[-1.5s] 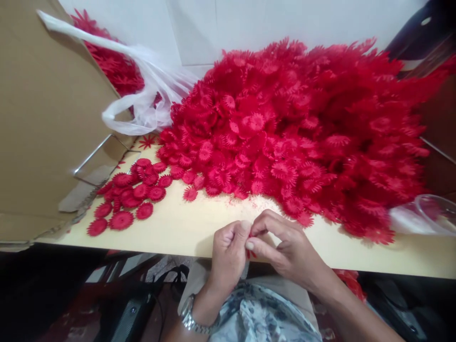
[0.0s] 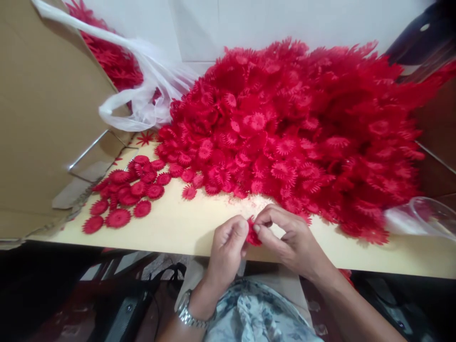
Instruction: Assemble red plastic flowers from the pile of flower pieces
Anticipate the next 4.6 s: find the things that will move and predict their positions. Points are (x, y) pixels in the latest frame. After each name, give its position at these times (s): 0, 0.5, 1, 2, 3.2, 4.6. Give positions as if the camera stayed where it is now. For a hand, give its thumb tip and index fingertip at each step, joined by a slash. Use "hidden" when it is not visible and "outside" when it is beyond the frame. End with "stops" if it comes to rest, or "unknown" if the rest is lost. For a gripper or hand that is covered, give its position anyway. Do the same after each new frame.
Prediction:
stack of red plastic flower pieces: (252, 232) (244, 226) (243, 225) (246, 235) (249, 230) (257, 244)
left hand: (246, 219)/(246, 241) (245, 224)/(246, 231) (245, 220)/(244, 229) (239, 224)/(243, 247) (247, 233)/(256, 239) (242, 233)/(244, 245)
right hand: (256, 226)/(256, 235) (318, 145)/(311, 144) (272, 215)/(260, 208) (250, 232)/(250, 239) (253, 228)/(250, 232) (261, 246)/(273, 252)

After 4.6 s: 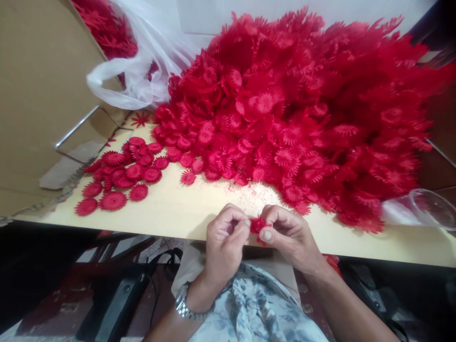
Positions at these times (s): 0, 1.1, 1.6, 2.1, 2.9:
left hand: (243, 218)/(245, 229) (193, 211)/(204, 213) (126, 183)/(133, 169) (139, 188)/(144, 166) (221, 191)/(230, 225)
right hand: (263, 230)/(274, 237) (305, 109)/(309, 96) unknown

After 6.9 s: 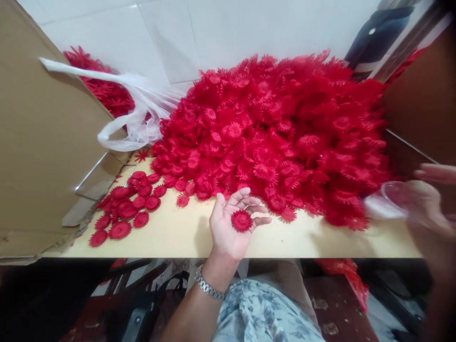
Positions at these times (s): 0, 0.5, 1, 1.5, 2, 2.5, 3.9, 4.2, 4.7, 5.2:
stack of red plastic flower pieces: (242, 220) (242, 220) (249, 219) (243, 216) (238, 217) hidden (240, 214) (247, 212) (236, 225) (230, 224)
left hand: (223, 193)/(249, 193) (227, 191)/(251, 195) (232, 190)/(257, 192) (225, 188)/(251, 194) (224, 191)/(247, 195) (222, 198)/(230, 175) (234, 192)/(234, 173) (250, 209)/(252, 196) (245, 217)/(243, 214) (236, 210)/(239, 219)

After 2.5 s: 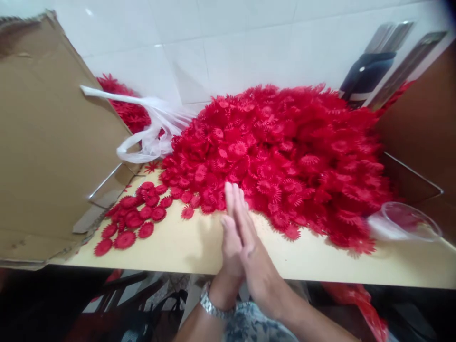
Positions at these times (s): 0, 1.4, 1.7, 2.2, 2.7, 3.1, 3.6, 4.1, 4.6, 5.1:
stack of red plastic flower pieces: hidden (245, 228) (251, 226) (240, 239) (234, 238) (247, 236) (242, 239) (238, 246) (245, 246) (248, 242)
left hand: (227, 212)/(235, 190) (239, 206)/(239, 187) (254, 223)/(256, 211) (249, 231)/(247, 229) (240, 224)/(243, 233) (245, 234)/(250, 222) (247, 239)/(249, 224) (246, 235)/(246, 238) (240, 228)/(254, 232) (248, 238)/(253, 228)
right hand: (241, 239)/(235, 196) (249, 223)/(246, 221) (257, 219)/(253, 219) (267, 223)/(261, 227) (253, 239)/(251, 237) (256, 230)/(250, 232) (258, 230)/(249, 222) (263, 237)/(256, 232) (248, 244)/(244, 241) (252, 235)/(256, 241)

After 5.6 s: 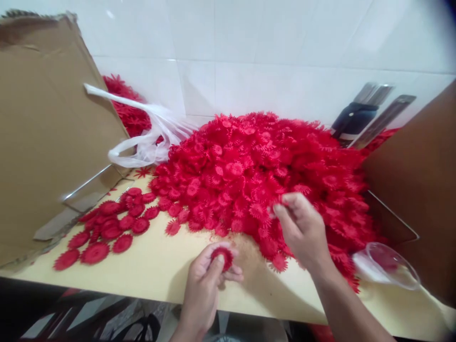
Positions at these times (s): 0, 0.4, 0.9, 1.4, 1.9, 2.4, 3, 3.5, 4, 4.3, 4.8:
stack of red plastic flower pieces: (222, 258) (219, 259) (224, 267) (227, 271) (219, 268) (214, 273) (220, 267) (212, 273) (216, 277) (222, 291) (225, 296)
left hand: (225, 251)/(225, 247) (227, 249)/(227, 251) (225, 246)/(228, 266) (232, 267)/(238, 264) (226, 261)/(229, 259) (219, 253)/(220, 271) (214, 264)/(229, 256) (219, 264)/(223, 267) (221, 270)/(218, 263) (228, 282)/(224, 266) (230, 287)/(229, 263)
right hand: (278, 204)/(278, 208) (268, 188)/(261, 182) (223, 269)/(228, 266) (234, 263)/(234, 272) (283, 194)/(274, 183) (220, 274)/(222, 275) (223, 270)/(223, 273) (265, 230)/(265, 234) (238, 254)/(239, 258) (228, 279)/(232, 296) (227, 284)/(234, 297)

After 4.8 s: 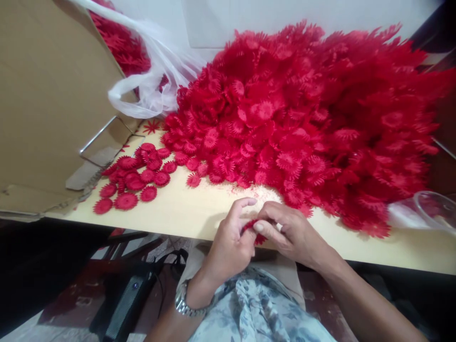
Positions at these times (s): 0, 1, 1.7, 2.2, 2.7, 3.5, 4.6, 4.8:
stack of red plastic flower pieces: (254, 232) (246, 224) (243, 222) (243, 215) (251, 214) (241, 210) (244, 212) (241, 214)
left hand: (259, 225)/(255, 206) (251, 215)/(248, 226) (248, 214)/(247, 221) (250, 205)/(245, 214) (248, 206)/(253, 217) (240, 210)/(246, 211) (245, 217)/(246, 211) (245, 219)/(247, 212)
right hand: (257, 222)/(263, 233) (267, 220)/(264, 226) (282, 193)/(281, 200) (299, 161)/(290, 159) (251, 213)/(255, 216) (247, 210)/(247, 212) (249, 205)/(254, 212) (247, 207)/(252, 214)

